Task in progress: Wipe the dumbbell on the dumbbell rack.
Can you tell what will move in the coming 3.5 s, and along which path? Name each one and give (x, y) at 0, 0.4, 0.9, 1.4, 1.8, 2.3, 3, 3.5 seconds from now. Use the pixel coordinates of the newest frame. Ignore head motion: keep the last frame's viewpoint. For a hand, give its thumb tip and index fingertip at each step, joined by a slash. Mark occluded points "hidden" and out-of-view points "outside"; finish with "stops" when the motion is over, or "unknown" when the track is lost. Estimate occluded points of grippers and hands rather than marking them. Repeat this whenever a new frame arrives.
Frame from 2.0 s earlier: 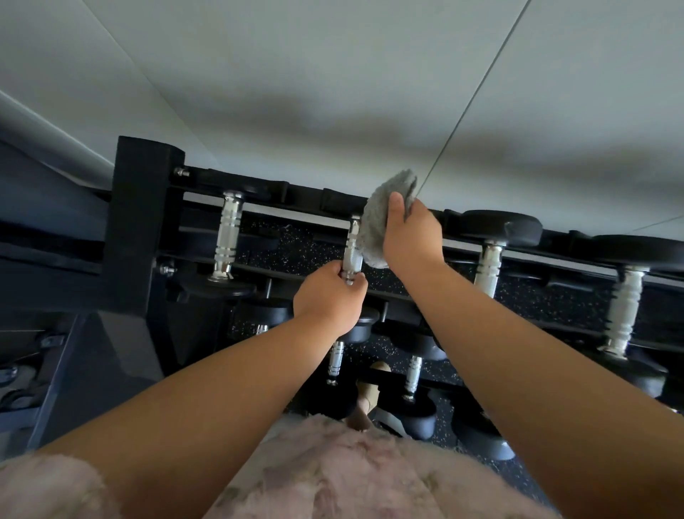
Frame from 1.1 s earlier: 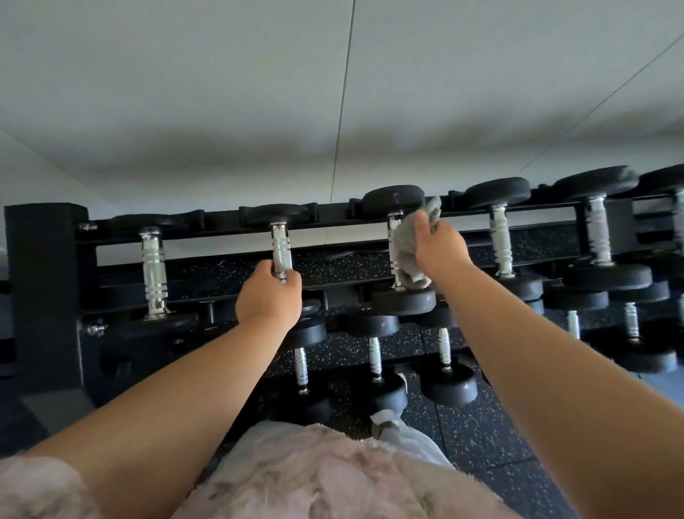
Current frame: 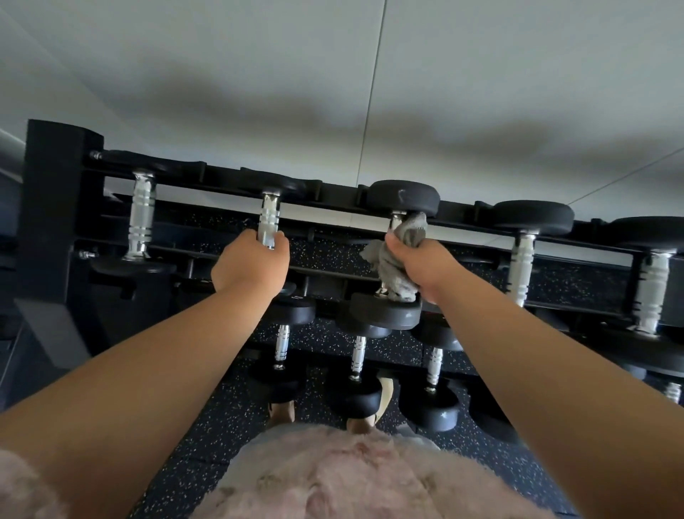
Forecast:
grey cleaning cloth: (395, 259) (403, 254) (396, 256) (385, 269) (384, 271) (412, 302) (410, 305) (416, 310)
left hand: (276, 230)/(266, 251) (276, 233)/(266, 250) (274, 236)/(264, 250) (274, 237)/(264, 250) (275, 237)/(263, 249) (277, 238)/(262, 249) (290, 248)/(267, 211) (359, 276)/(415, 257)
right hand: (383, 232)/(386, 253) (396, 238)/(393, 256) (384, 248)/(391, 261) (375, 267)/(385, 267) (372, 278)/(388, 273) (407, 300)/(415, 281) (409, 300)/(421, 296) (427, 306)/(424, 308)

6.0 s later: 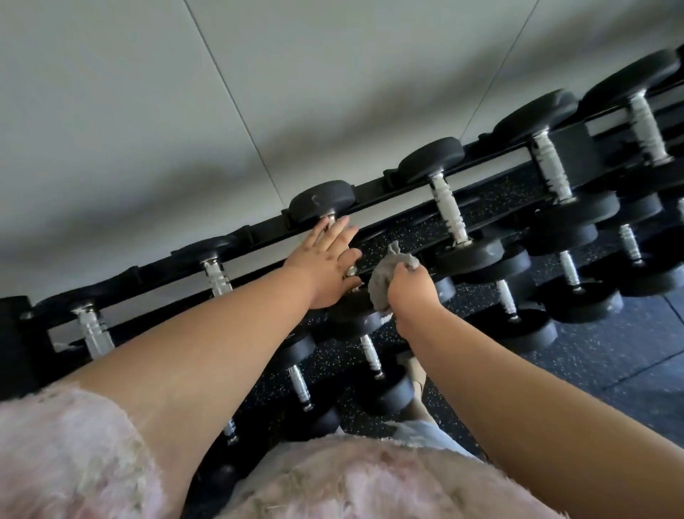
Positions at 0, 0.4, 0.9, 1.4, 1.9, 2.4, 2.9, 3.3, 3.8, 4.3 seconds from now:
grey cleaning cloth: (388, 276) (361, 180) (317, 186) (294, 193) (271, 207) (283, 196) (294, 186) (268, 213) (318, 171) (386, 199)
left hand: (357, 276)/(357, 248) (373, 275)/(354, 249) (362, 261)/(334, 260) (356, 262)/(350, 273) (356, 261)/(341, 267) (356, 257)/(337, 259) (356, 260)/(345, 266) (357, 261)/(345, 268) (355, 260)/(337, 262) (353, 263)/(344, 269)
right hand: (383, 266)/(392, 263) (367, 168)/(367, 161) (325, 213)/(313, 175) (296, 204)/(285, 188) (269, 210)/(267, 215) (280, 206)/(277, 196) (302, 209)/(294, 193) (293, 218)/(286, 214) (315, 180)/(317, 178) (387, 188)/(392, 199)

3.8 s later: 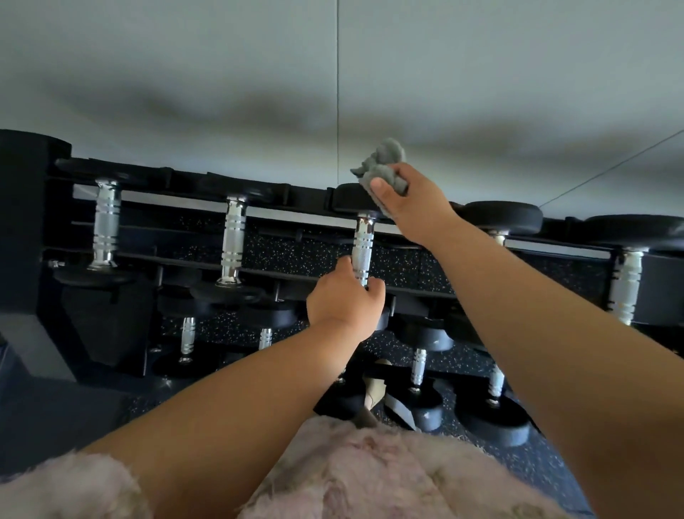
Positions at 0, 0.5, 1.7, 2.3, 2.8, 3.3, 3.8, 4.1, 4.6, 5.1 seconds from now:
grey cleaning cloth: (382, 171) (432, 236) (531, 193) (513, 201) (543, 202) (550, 204) (557, 222) (537, 224) (515, 247) (496, 274)
left hand: (370, 275)/(352, 266) (367, 276)/(355, 276) (379, 266)/(354, 271) (376, 268)/(351, 270) (376, 268)/(352, 270) (376, 269)/(351, 269) (377, 268)/(353, 269) (380, 269)/(351, 270) (436, 275)/(427, 236) (554, 214)/(532, 218)
right hand: (372, 179)/(377, 177) (439, 226)/(438, 238) (517, 217)/(521, 198) (510, 221)/(506, 192) (530, 213)/(542, 204) (534, 206)/(549, 212) (543, 226)/(546, 228) (522, 206)/(535, 221) (500, 240)/(515, 251) (477, 277)/(501, 277)

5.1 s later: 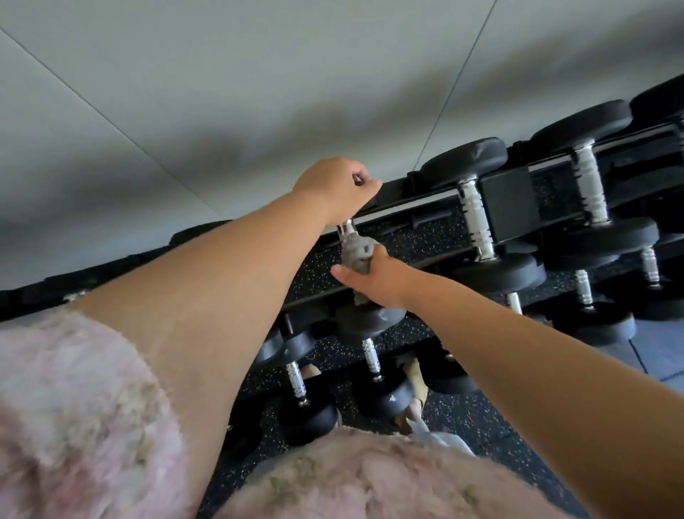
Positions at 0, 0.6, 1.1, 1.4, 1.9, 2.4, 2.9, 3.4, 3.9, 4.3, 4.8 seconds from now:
grey cleaning cloth: (358, 255) (362, 264) (369, 277) (355, 278) (371, 273) (385, 278) (369, 293) (366, 292) (370, 283) (366, 303) (358, 303)
left hand: (378, 180)/(369, 190) (366, 178)/(364, 188) (365, 177)/(364, 187) (364, 178)/(360, 191) (364, 177)/(360, 190) (361, 176)/(358, 186) (363, 183)/(362, 199) (368, 177)/(359, 192) (380, 176)/(366, 183) stops
right hand: (333, 269)/(372, 253) (345, 269)/(352, 267) (352, 288)/(370, 277) (337, 291)/(362, 275) (350, 289)/(375, 277) (384, 271)/(387, 280) (368, 295)/(375, 284) (350, 303)/(373, 289) (358, 296)/(378, 283) (358, 301)/(379, 298) (355, 310)/(374, 300)

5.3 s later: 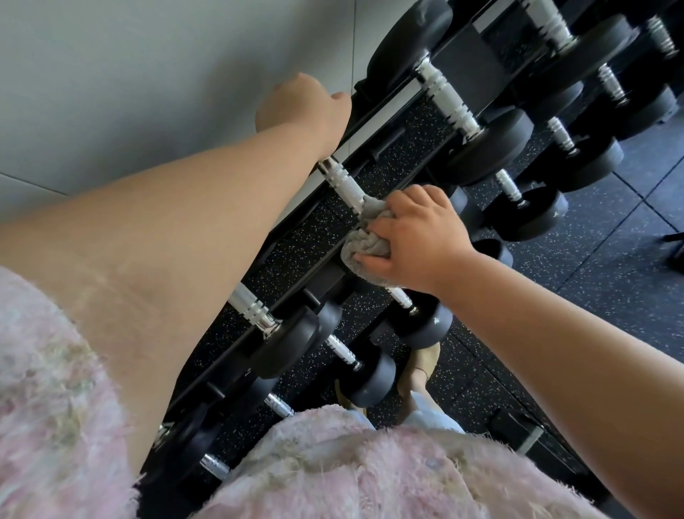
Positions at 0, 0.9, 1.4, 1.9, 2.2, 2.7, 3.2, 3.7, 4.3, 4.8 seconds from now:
grey cleaning cloth: (366, 244) (408, 221) (413, 207) (391, 218) (352, 213) (339, 208) (499, 55) (471, 166) (489, 140) (508, 108)
left hand: (330, 100)/(318, 122) (317, 110)/(315, 131) (318, 104)/(320, 113) (317, 101)/(316, 112) (309, 98)/(309, 111) (305, 106)/(307, 112) (299, 106)/(301, 114) (417, 206)/(385, 192) (419, 185)/(394, 200) (421, 183)/(402, 202)
right hand: (358, 255)/(371, 232) (406, 199)/(402, 204) (414, 186)/(411, 198) (396, 203)/(392, 199) (358, 194)/(359, 203) (339, 205)/(351, 201) (520, 17)/(509, 35) (488, 183)/(462, 154) (493, 147)/(474, 132) (513, 102)/(492, 103)

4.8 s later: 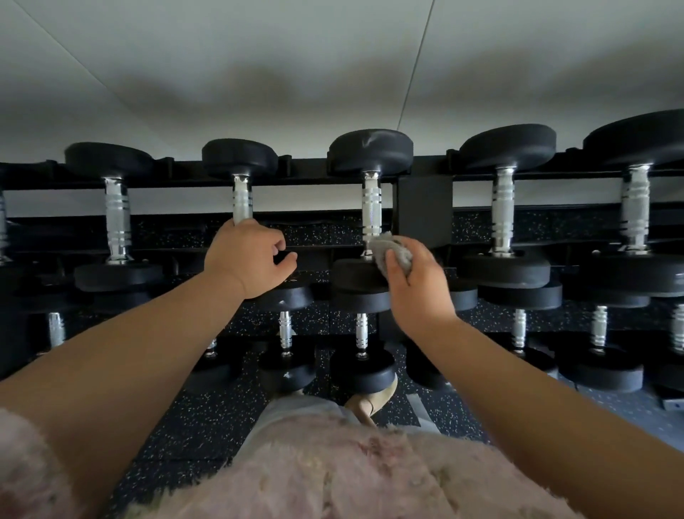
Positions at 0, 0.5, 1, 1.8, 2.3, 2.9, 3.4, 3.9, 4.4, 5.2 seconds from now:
grey cleaning cloth: (389, 254) (397, 254) (367, 265) (336, 274) (342, 269) (366, 269) (370, 252) (368, 239) (363, 203) (368, 206)
right hand: (390, 252)/(386, 242) (419, 240)/(410, 246) (373, 261)/(381, 259) (340, 263)/(343, 240) (327, 266)/(371, 241) (350, 239)/(389, 222) (354, 246)/(401, 224) (349, 237)/(371, 225) (348, 217)/(358, 227) (358, 181)/(369, 191)

